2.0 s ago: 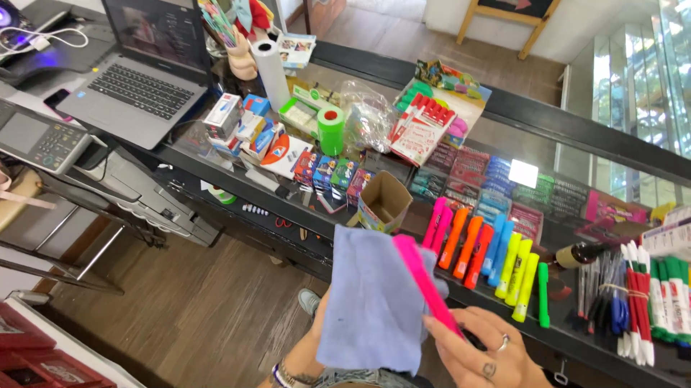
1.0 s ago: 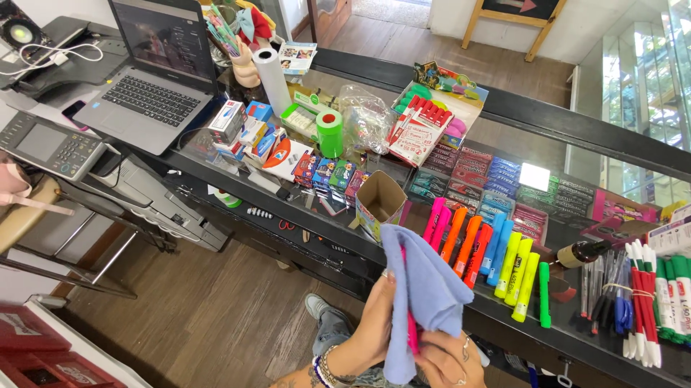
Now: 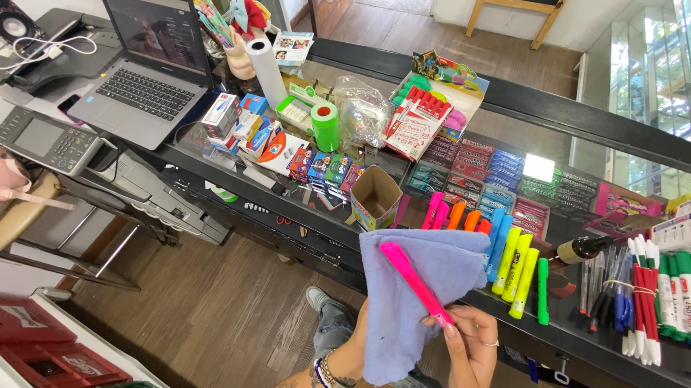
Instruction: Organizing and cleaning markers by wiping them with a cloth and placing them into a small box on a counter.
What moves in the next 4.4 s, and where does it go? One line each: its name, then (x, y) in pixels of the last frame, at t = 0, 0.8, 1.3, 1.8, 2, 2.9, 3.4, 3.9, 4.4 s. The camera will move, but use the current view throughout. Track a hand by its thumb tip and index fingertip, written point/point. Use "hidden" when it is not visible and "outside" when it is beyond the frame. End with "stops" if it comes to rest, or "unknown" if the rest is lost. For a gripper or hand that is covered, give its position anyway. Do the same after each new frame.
light blue cloth: (416, 289) (441, 307) (426, 345) (422, 339) (396, 340) (385, 303) (542, 191) (501, 162) (501, 162)
pink highlighter: (417, 285) (416, 274) (441, 318) (467, 298) (493, 255) (408, 221) (408, 221) (408, 221) (436, 186)
left hand: (386, 284)/(397, 282) (412, 282)/(427, 259) (430, 310)/(449, 315) (427, 315)/(429, 323) (411, 326)/(405, 328) (373, 291)/(380, 280) (381, 286)/(383, 297) (372, 273)/(357, 300) (368, 274)/(359, 304)
right hand: (449, 325)/(454, 316) (415, 327)/(423, 329) (459, 315)/(468, 294) (501, 286)/(496, 274) (535, 240)/(527, 238) (401, 313)/(400, 265) (580, 190)/(585, 181) (437, 193)/(461, 183) (437, 187)/(441, 199)

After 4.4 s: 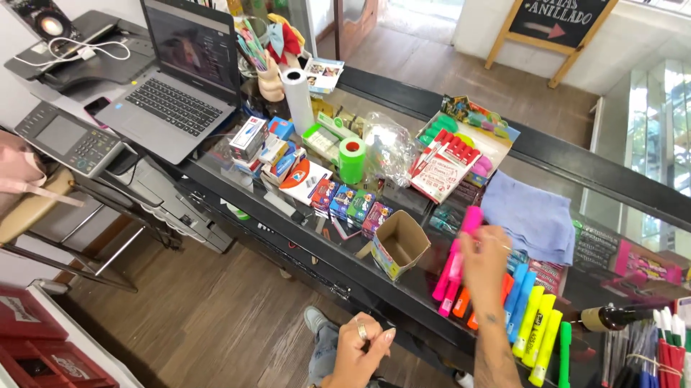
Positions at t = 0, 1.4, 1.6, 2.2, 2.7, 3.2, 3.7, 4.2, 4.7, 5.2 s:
pink highlighter: (464, 237) (436, 375) (440, 373) outside outside outside outside outside outside outside
left hand: (391, 326)/(378, 357) (433, 376)/(439, 370) (427, 352)/(431, 350) (399, 315)/(417, 319) (434, 340)/(453, 350) (436, 353)/(453, 356) (435, 352)/(452, 358) (443, 368)/(465, 359) (457, 370)/(473, 360) (451, 368)/(467, 363)
right hand: (463, 236)/(467, 248) (426, 379)/(408, 361) (426, 378)/(428, 372) outside outside outside outside outside outside outside

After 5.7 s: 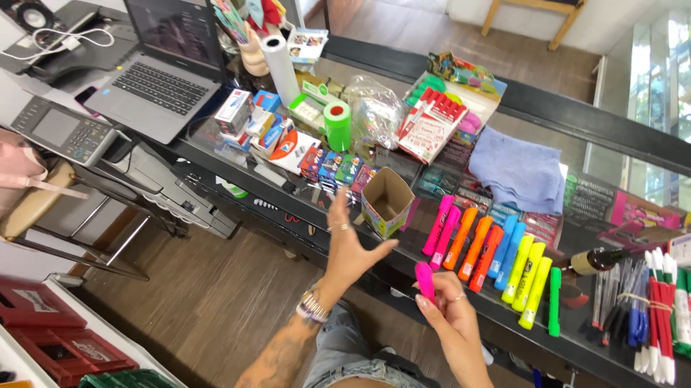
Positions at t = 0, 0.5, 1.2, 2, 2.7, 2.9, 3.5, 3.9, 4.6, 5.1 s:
pink highlighter: (425, 283) (448, 231) (450, 254) (446, 266) (442, 265) (441, 266) (403, 234) (403, 218) stops
pink highlighter: (437, 225) (437, 225) (437, 225) (437, 225) (437, 225) (437, 225) (437, 225) (434, 221) (437, 279) (444, 320)
small open cardboard box: (387, 202) (408, 217) (430, 236) (430, 247) (426, 244) (425, 244) (398, 215) (390, 204) stops
left hand: (395, 241)/(348, 191) (409, 243)/(395, 200) (419, 277)/(428, 207) (418, 291)/(432, 215) (414, 285)/(425, 213) (412, 285)/(421, 215) (398, 248)/(380, 196) (408, 234)/(367, 190) (406, 260)/(415, 223) (446, 300)/(461, 296)
right hand: (422, 296)/(416, 287) (467, 235)/(482, 214) (453, 263)/(454, 247) (458, 274)/(451, 258) (453, 274)/(443, 256) (449, 275)/(441, 258) (482, 232)/(483, 204) (429, 224)/(447, 231) (441, 292)/(422, 287) (442, 312)/(426, 314)

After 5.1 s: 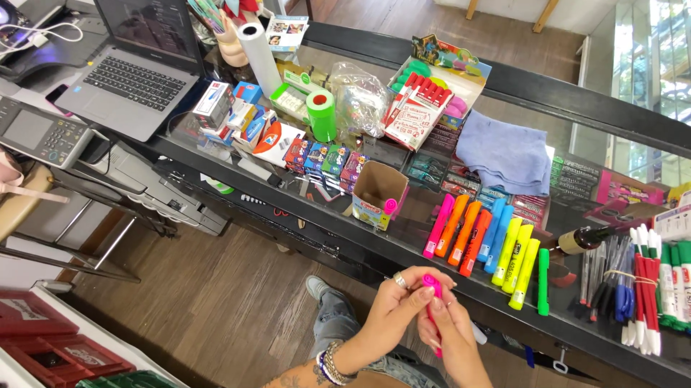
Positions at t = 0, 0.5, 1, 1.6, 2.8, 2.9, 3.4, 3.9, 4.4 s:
pink highlighter: (434, 307) (436, 324) (447, 353) (445, 342) (456, 333) (455, 330) (418, 298) (380, 202) (398, 231)
left hand: (434, 288)/(449, 283) (423, 285)/(435, 274) (407, 263)/(415, 259) (425, 289)/(423, 276) (427, 308)/(437, 301) (425, 308)/(435, 300) (404, 285)/(403, 266) (345, 224)/(354, 211) (382, 252)/(401, 248)
right hand: (432, 300)/(416, 302) (432, 331)/(422, 299) (444, 342)/(429, 332) (450, 337)/(420, 318) (435, 336)/(460, 324) (435, 333)/(456, 320) (411, 311)/(433, 286) (427, 303)/(467, 272) (425, 295)/(459, 262)

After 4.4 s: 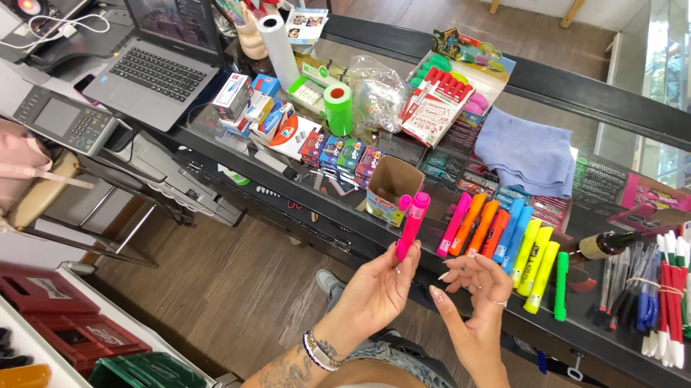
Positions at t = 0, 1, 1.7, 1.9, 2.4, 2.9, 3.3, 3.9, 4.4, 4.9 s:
pink highlighter: (411, 226) (452, 229) (468, 258) (476, 269) (480, 282) (481, 286) (471, 281) (460, 281) (454, 277) (458, 284)
left hand: (395, 247)/(414, 243) (427, 255)/(451, 261) (442, 297)/(463, 288) (445, 303)/(467, 299) (450, 319)/(457, 319) (445, 308)/(473, 314) (450, 318)/(470, 332) (456, 320)/(467, 332) (454, 318)/(465, 331) (456, 321)/(461, 330)
right hand: (437, 291)/(474, 259) (432, 279)/(464, 239) (442, 315)/(471, 268) (444, 319)/(467, 277) (452, 334)/(465, 292) (441, 350)/(483, 297) (432, 345)/(460, 290) (426, 343)/(460, 286) (430, 341)/(457, 278) (426, 338)/(438, 296)

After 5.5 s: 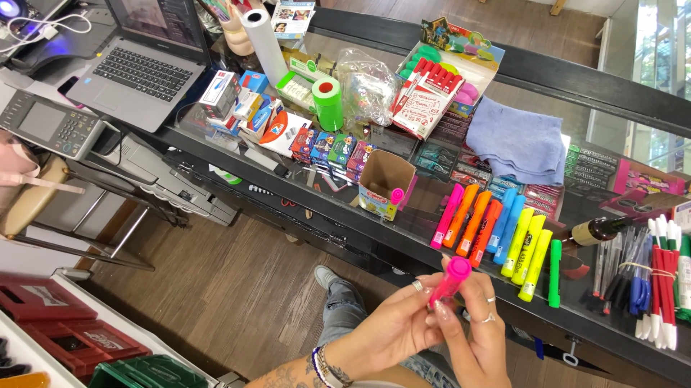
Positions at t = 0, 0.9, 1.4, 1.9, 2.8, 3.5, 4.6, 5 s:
pink highlighter: (396, 196) (396, 196) (396, 196) (394, 196) (389, 201) hidden (505, 224) (508, 238)
pink highlighter: (449, 283) (382, 298) (387, 236) (388, 239) (376, 223) (371, 216) (361, 228) (366, 246)
left hand: (435, 288)/(452, 284) (412, 280)/(390, 294) (386, 228)/(382, 188) (389, 226)/(385, 187) (380, 211)/(380, 209) (380, 205)/(378, 209) (376, 208)/(389, 199) (385, 223)/(397, 217)
right hand: (441, 304)/(439, 267) (436, 260)/(421, 235) (389, 204)/(391, 179) (386, 204)/(389, 183) (386, 212)/(388, 193) (390, 217)/(387, 205) (508, 246)/(539, 254) (514, 263)/(548, 266)

